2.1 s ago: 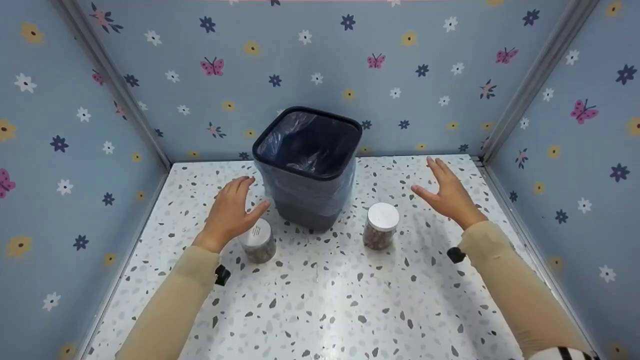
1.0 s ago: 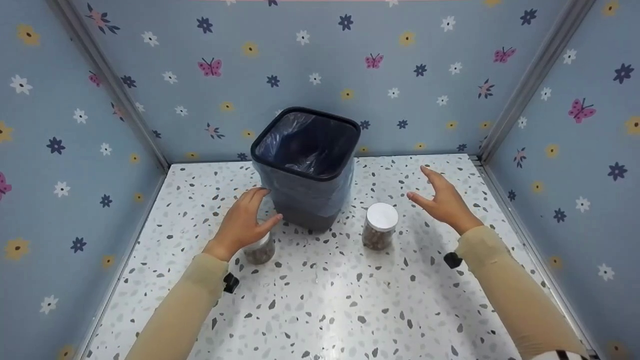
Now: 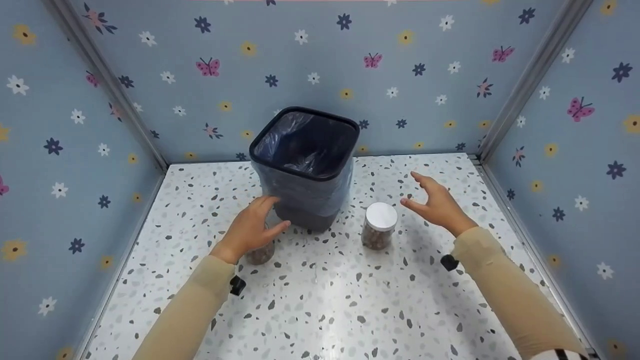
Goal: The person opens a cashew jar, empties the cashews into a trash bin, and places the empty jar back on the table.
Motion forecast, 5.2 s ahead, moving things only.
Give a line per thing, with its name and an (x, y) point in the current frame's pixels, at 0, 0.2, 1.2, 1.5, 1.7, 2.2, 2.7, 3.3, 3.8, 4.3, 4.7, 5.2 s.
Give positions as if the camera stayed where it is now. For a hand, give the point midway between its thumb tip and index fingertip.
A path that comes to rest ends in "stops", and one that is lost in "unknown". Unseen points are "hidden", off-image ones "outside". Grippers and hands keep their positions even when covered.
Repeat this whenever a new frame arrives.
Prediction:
left hand: (278, 206) (281, 207) (289, 212) (293, 213) (295, 215) (299, 217) (302, 218) (306, 222) (310, 224) (314, 226) (318, 228) (323, 229)
right hand: (399, 182) (396, 184) (386, 190) (383, 193) (380, 197) (375, 202) (374, 206) (372, 209) stops

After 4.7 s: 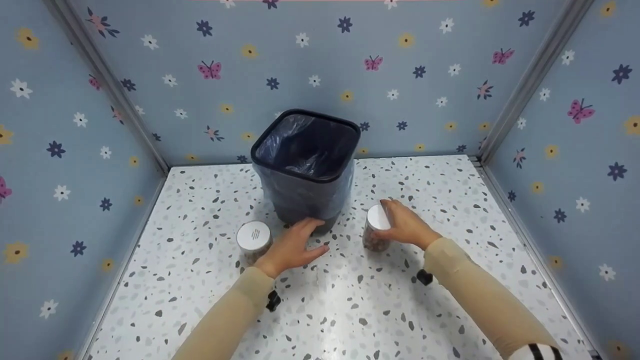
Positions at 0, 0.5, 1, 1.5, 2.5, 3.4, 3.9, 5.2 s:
clear plastic cashew jar: (378, 237) (378, 237) (378, 237) (376, 237) (371, 231) (366, 230) (366, 230) (364, 236)
left hand: (320, 230) (324, 232) (330, 231) (336, 230) (344, 228) (357, 227) (362, 227) (359, 234)

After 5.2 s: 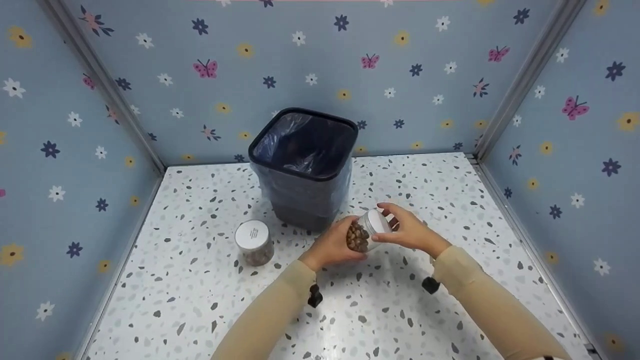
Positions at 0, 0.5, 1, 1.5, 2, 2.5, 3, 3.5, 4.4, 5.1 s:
right hand: (368, 215) (361, 217) (360, 218) (359, 217) (359, 217) (358, 217) (359, 216) (361, 216) (361, 223) (361, 229)

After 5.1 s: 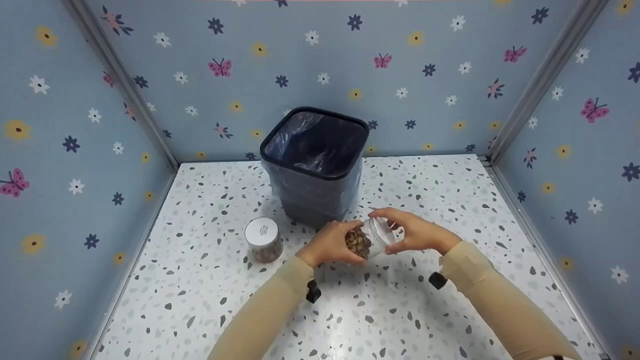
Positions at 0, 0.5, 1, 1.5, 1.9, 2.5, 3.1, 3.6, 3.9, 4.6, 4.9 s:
right hand: (371, 228) (370, 210) (371, 214) (371, 220) (373, 226) (373, 234) (372, 220) (372, 220) (373, 223) (371, 232) (372, 235)

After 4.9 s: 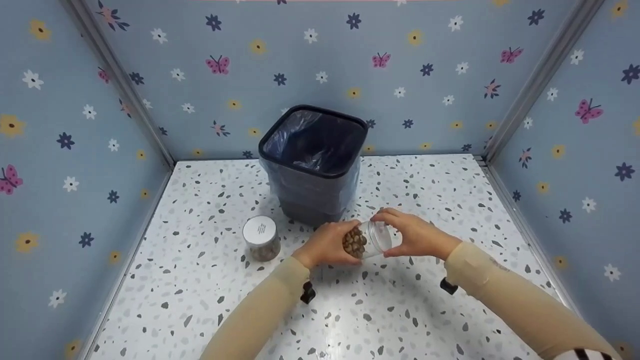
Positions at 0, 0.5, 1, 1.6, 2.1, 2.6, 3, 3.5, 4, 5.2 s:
right hand: (370, 234) (371, 236) (364, 225) (366, 220) (367, 226) (366, 230) (367, 231) (362, 224) (367, 218) (368, 231)

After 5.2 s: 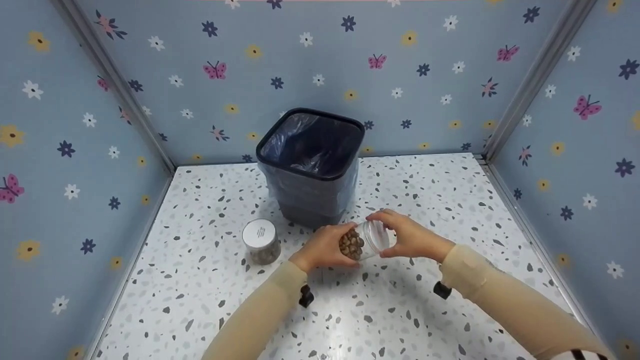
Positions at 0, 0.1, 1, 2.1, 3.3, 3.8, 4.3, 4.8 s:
white round jar lid: (380, 235) (380, 235) (387, 226) (402, 219) (419, 213) stops
right hand: (367, 232) (366, 232) (375, 222) (389, 214) (405, 207) (408, 207) stops

